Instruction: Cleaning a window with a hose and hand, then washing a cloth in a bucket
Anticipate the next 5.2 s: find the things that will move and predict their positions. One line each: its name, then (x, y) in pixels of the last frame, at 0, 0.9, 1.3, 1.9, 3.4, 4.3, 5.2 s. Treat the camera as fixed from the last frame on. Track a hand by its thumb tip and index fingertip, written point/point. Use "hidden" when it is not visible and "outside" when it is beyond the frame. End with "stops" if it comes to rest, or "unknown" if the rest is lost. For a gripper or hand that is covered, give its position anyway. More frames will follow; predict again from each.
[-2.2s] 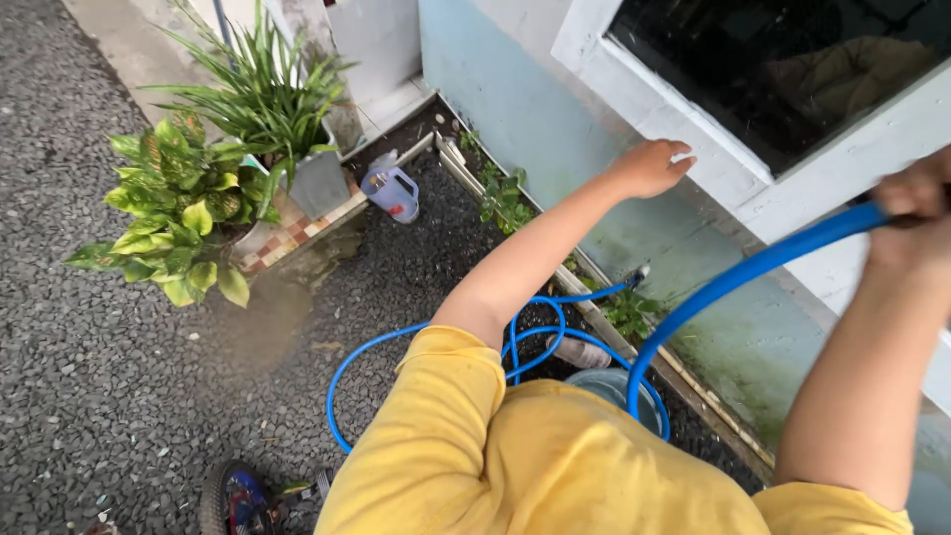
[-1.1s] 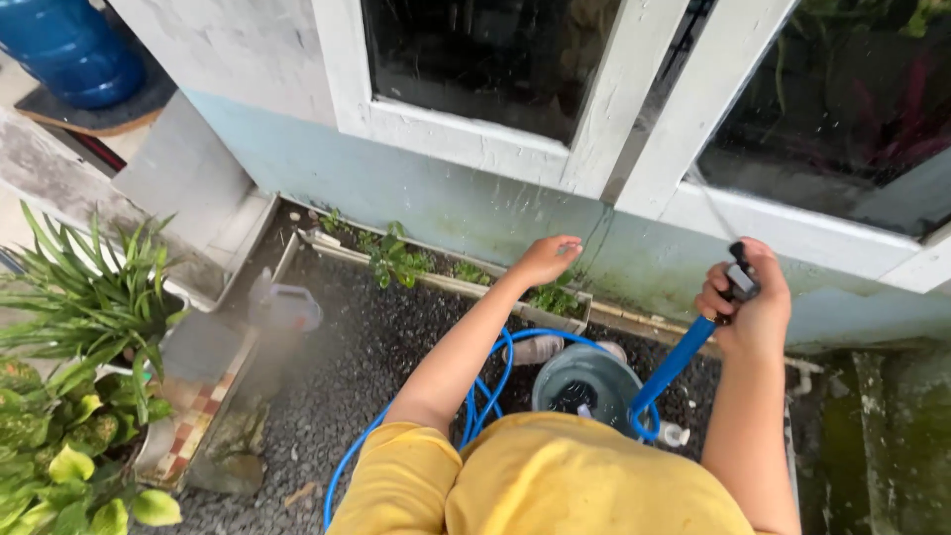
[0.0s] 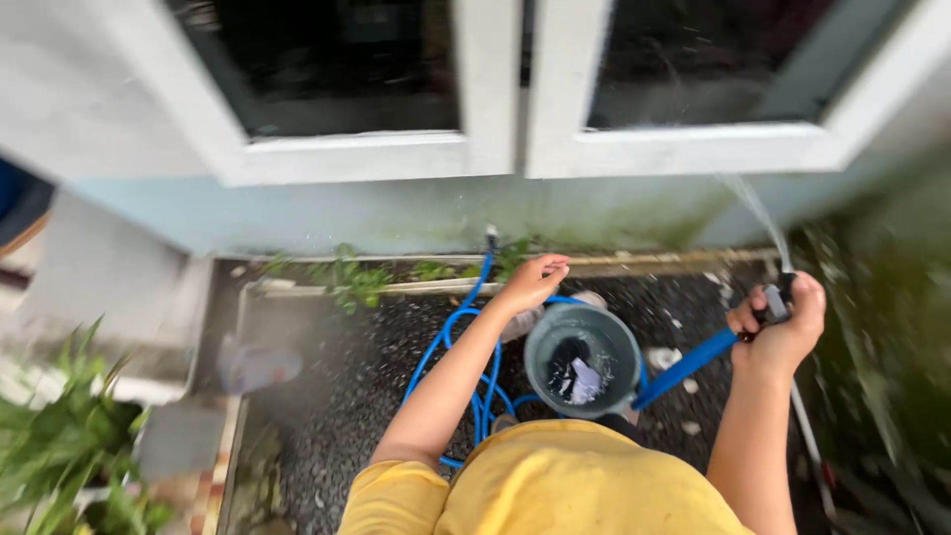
blue hose with spray nozzle: (701, 355) (827, 363) (914, 267) outside (663, 64) outside (449, 203)
left hand: (565, 269)/(567, 260) (693, 293)/(689, 284) (751, 197)/(742, 182) outside (637, 42)/(640, 85) (423, 11)/(444, 84) (463, 206)/(486, 228)
right hand: (781, 279)/(777, 283) (947, 279)/(936, 269) outside outside outside outside (406, 95)/(408, 77)

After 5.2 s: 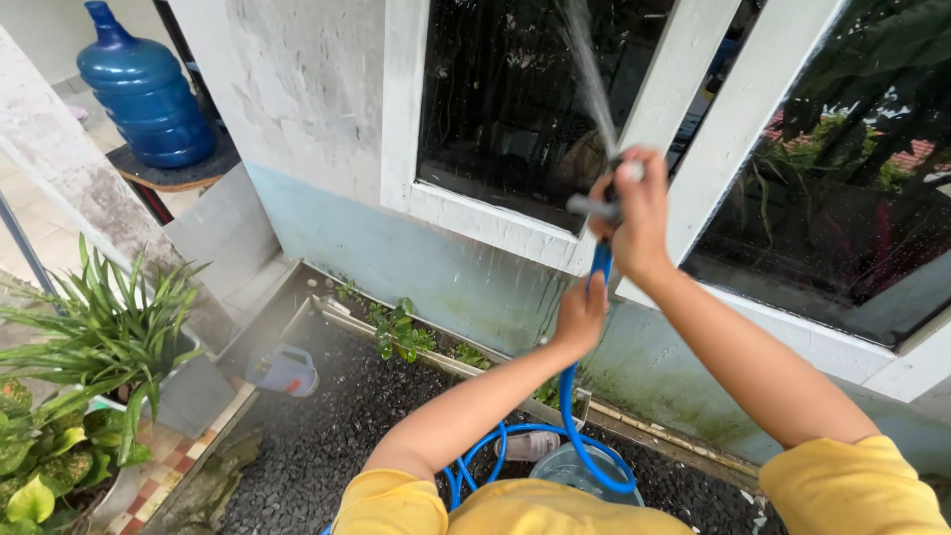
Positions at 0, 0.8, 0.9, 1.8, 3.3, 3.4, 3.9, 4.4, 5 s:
blue hose with spray nozzle: (602, 260) (598, 337) (602, 350) (615, 390) (603, 348) (608, 328) (655, 179) (631, 183) (633, 186)
left hand: (600, 275)/(605, 303) (592, 351)/(597, 385) (597, 359)/(598, 389) (617, 405)/(610, 437) (608, 352)/(596, 388) (611, 332)/(600, 367) (646, 189)/(631, 235) (627, 187)/(622, 235) (626, 192)/(616, 240)
right hand: (634, 165)/(633, 158) (617, 259)/(615, 258) (625, 261)/(625, 268) (629, 308)/(626, 305) (668, 297)/(666, 283) (673, 275)/(671, 260) (768, 88)/(764, 75) (711, 78)/(709, 68) (709, 92)/(707, 80)

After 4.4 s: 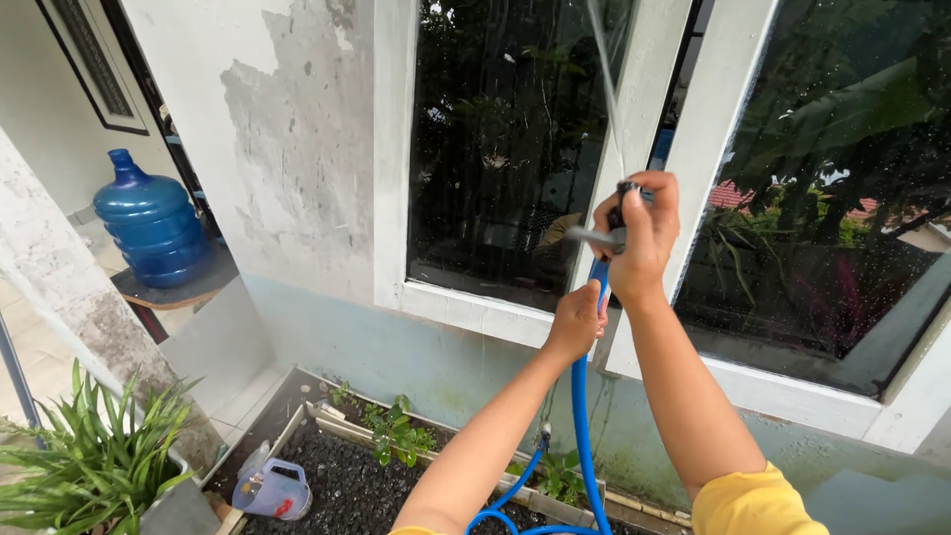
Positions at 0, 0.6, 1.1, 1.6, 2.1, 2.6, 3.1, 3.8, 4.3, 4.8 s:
blue hose with spray nozzle: (599, 276) (601, 279) (596, 295) (597, 325) (628, 391) (860, 391) outside outside outside outside
left hand: (598, 277)/(602, 322) (598, 283)/(597, 327) (601, 295)/(594, 340) (600, 334)/(604, 379) (630, 403)/(630, 446) (826, 405)/(773, 426) (943, 349)/(892, 386) outside outside outside/(950, 405)
right hand: (646, 191)/(643, 182) (647, 202)/(644, 191) (645, 217)/(642, 207) (610, 238)/(609, 234) (636, 304)/(639, 311) outside outside outside outside outside

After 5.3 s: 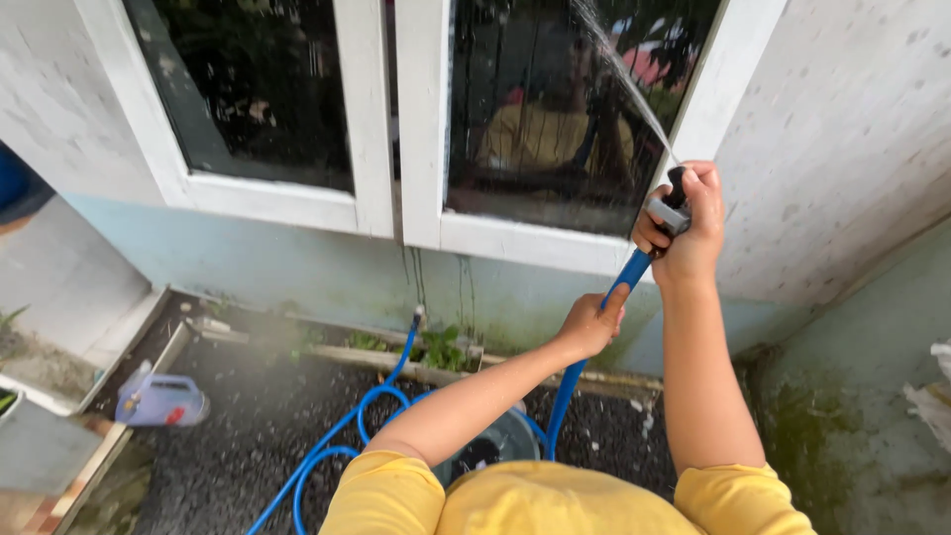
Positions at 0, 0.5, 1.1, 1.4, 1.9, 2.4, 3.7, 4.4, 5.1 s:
blue hose with spray nozzle: (632, 273) (613, 356) (582, 360) (576, 334) (566, 333) (554, 391) (456, 441) (467, 394) (467, 394)
dark cloth: (475, 455) (475, 455) (475, 455) (475, 455) (475, 455) (475, 455) (475, 455) (475, 455) (466, 437)
left hand: (627, 283)/(618, 330) (604, 365)/(600, 398) (575, 372)/(565, 408) (567, 344)/(565, 383) (562, 346)/(563, 383) (554, 409)/(547, 434) (456, 460)/(466, 476) (448, 479)/(452, 483) (454, 450)/(459, 456)
right hand: (695, 172)/(689, 173) (667, 283)/(659, 290) (614, 260)/(618, 277) (605, 235)/(604, 247) (600, 288)/(594, 281) (584, 350)/(570, 365) (487, 505)/(504, 519) (496, 468)/(497, 466) (470, 449)/(474, 447)

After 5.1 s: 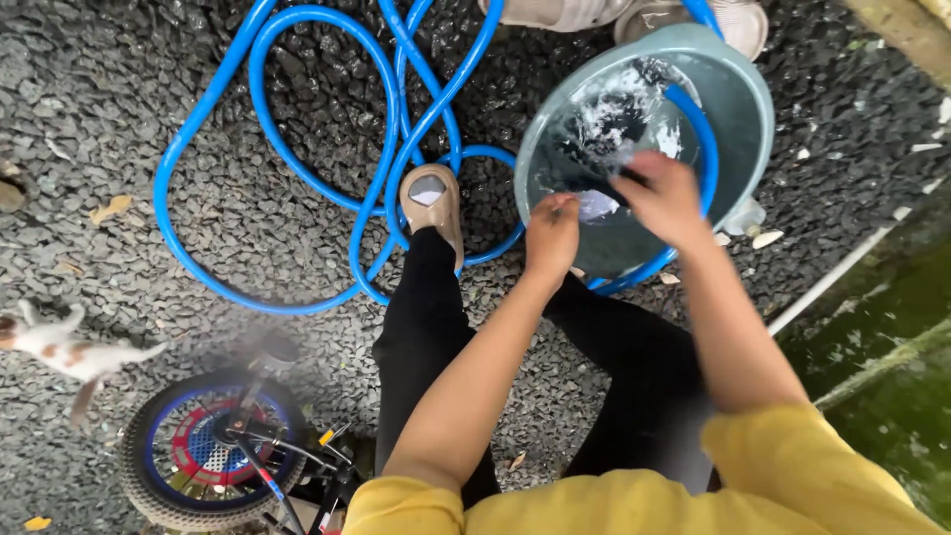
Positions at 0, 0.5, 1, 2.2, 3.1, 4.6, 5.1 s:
dark cloth: (606, 160) (569, 142) (643, 206) outside hidden hidden outside
left hand: (576, 198)/(577, 199) (549, 208)/(543, 210) (578, 210)/(559, 171) outside unknown
right hand: (602, 183)/(608, 173) (567, 155)/(586, 140) (677, 236)/(692, 227) outside unknown

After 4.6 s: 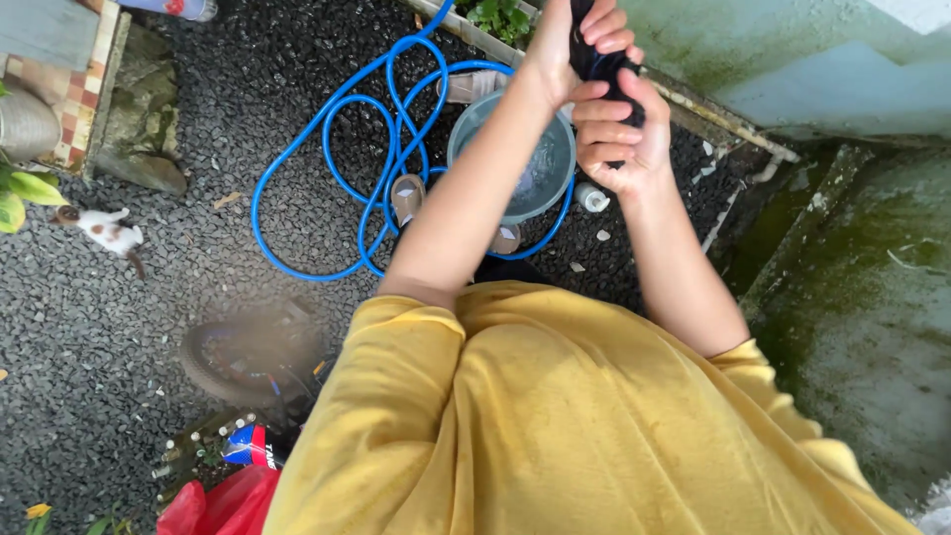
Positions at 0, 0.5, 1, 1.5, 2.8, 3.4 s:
dark cloth: (606, 67) (583, 118) (568, 124) (562, 128) (242, 168) (102, 174)
left hand: outside/(581, 24) (605, 30)/(602, 61) (575, 44)/(581, 81) (541, 57)/(562, 91) (186, 185)/(199, 185) (45, 190)/(27, 179)
right hand: (635, 74)/(611, 83) (561, 139)/(573, 150) (551, 128)/(556, 129) (555, 138)/(574, 130) (283, 132)/(296, 118) (171, 156)/(168, 149)

